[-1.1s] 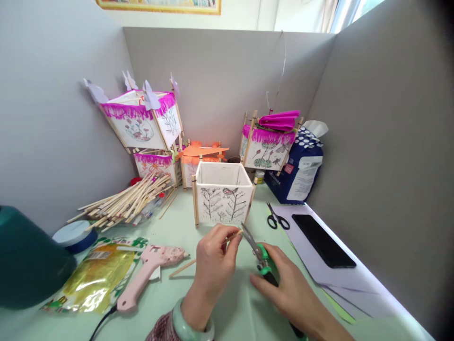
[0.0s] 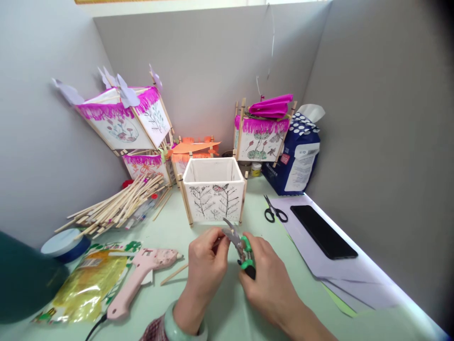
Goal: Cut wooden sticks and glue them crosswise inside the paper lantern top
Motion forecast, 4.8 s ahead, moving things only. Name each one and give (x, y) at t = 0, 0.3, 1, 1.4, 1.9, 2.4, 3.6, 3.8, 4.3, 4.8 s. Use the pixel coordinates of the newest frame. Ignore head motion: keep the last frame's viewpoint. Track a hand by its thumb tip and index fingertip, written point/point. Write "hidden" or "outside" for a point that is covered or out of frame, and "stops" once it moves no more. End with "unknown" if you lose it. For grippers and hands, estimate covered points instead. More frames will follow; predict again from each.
green-handled pruning shears: (245, 255) (247, 255) (261, 258) (254, 261) (249, 261) (251, 263) (253, 262) (252, 260) (256, 257) (256, 265)
left hand: (226, 236)/(232, 241) (227, 236)/(231, 238) (229, 235)/(232, 234) (225, 235)/(231, 234) (223, 236)/(230, 234) (227, 239)/(234, 239) (231, 241)/(235, 249) (230, 240)/(235, 247) (230, 238)/(235, 239) (230, 239)/(235, 239)
right hand: (247, 271)/(241, 237) (250, 268)/(244, 254) (256, 264)/(260, 246) (251, 272)/(242, 242) (248, 272)/(240, 252) (252, 279)/(244, 261) (253, 277)/(245, 258) (255, 274)/(250, 261) (257, 268)/(254, 260) (259, 278)/(254, 268)

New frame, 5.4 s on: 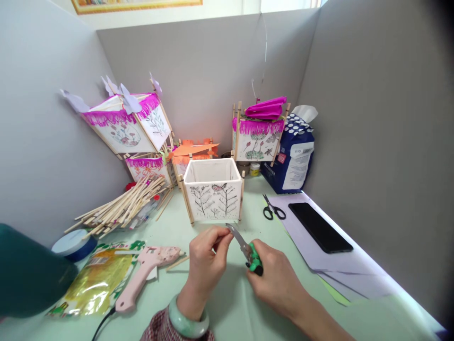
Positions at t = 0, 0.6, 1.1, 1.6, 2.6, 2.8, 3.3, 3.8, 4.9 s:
green-handled pruning shears: (253, 258) (300, 287) stops
wooden stick: (188, 258) (207, 226) (205, 223) (228, 232) (282, 244) (298, 263) (245, 164) (222, 196) (233, 214)
white paper lantern with bird and branch drawings: (213, 191) (213, 191) (213, 191) (213, 191) (223, 235) (226, 251) (232, 251) (233, 255) (233, 255)
left hand: (229, 233)/(232, 238) (206, 231)/(209, 224) (202, 231)/(206, 221) (222, 236)/(230, 225) (193, 276)/(184, 249) (192, 294)/(178, 262) (185, 283)/(185, 270) (171, 197)/(174, 189) (193, 188)/(196, 179)
right hand: (257, 268)/(256, 263) (235, 240)/(233, 229) outside/(256, 299) (228, 288)/(225, 300) (267, 272)/(258, 265) (298, 306)/(281, 294) (251, 207)/(258, 218) (241, 216)/(247, 226) (253, 222)/(259, 235)

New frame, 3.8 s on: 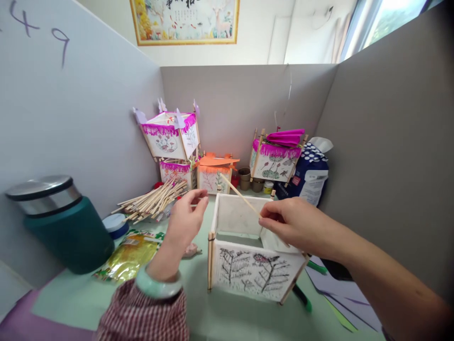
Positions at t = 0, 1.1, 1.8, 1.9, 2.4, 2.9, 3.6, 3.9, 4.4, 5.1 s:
wooden stick: (248, 203) (254, 219) (254, 220) stops
left hand: (206, 198)/(207, 192) (220, 194)/(222, 187) (217, 187)/(216, 180) (215, 184)/(216, 177) (218, 192)/(220, 186) (222, 193)/(226, 182) (227, 203)/(229, 202) (226, 203)/(229, 202) (227, 204)/(229, 202) (221, 190)/(231, 184)
right hand: (262, 220)/(266, 229) (271, 228)/(275, 239) (273, 230)/(278, 240) (272, 229)/(276, 238) (272, 229)/(274, 238) (271, 229)/(272, 239) (274, 217)/(272, 226) (306, 255)/(301, 247) (300, 259)/(299, 261) (296, 255)/(301, 263)

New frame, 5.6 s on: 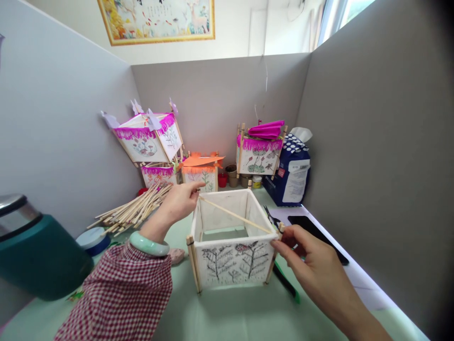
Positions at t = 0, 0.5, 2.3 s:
white paper lantern with bird and branch drawings: (231, 240) (233, 239) (240, 240)
pink hot glue gun: (177, 256) (177, 256) (149, 263)
left hand: (197, 191)/(206, 184) (215, 196)/(221, 192) (131, 285)/(129, 277)
right hand: (276, 239)/(278, 245) (275, 241)/(277, 243) outside

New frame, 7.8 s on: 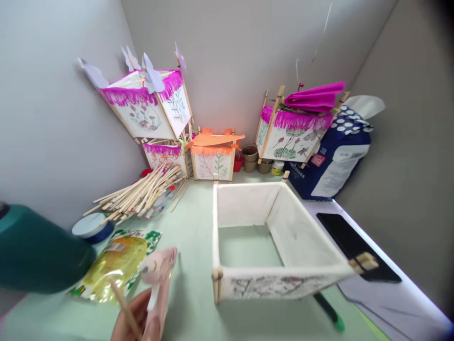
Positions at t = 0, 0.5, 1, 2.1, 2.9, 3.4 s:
wooden stick: hidden (136, 318) (146, 308) outside outside outside
white paper lantern with bird and branch drawings: (273, 242) (273, 242) (256, 239) (233, 248) stops
pink hot glue gun: hidden (149, 277) (157, 275) (104, 297) outside outside

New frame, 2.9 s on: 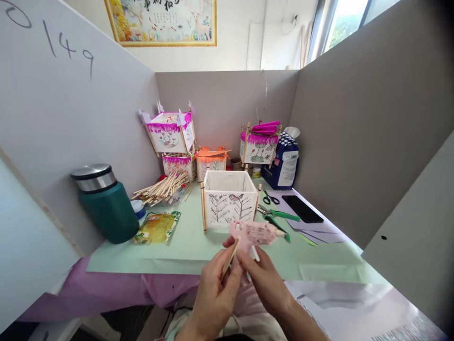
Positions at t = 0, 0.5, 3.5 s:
wooden stick: (228, 262) (211, 240) (222, 251)
pink hot glue gun: (250, 238) (262, 233) (280, 260)
left hand: (241, 265)/(242, 245) (221, 243)/(226, 245) (219, 257)/(223, 257)
right hand: (239, 249)/(229, 243) (251, 231)/(241, 231) (269, 262)/(257, 257)

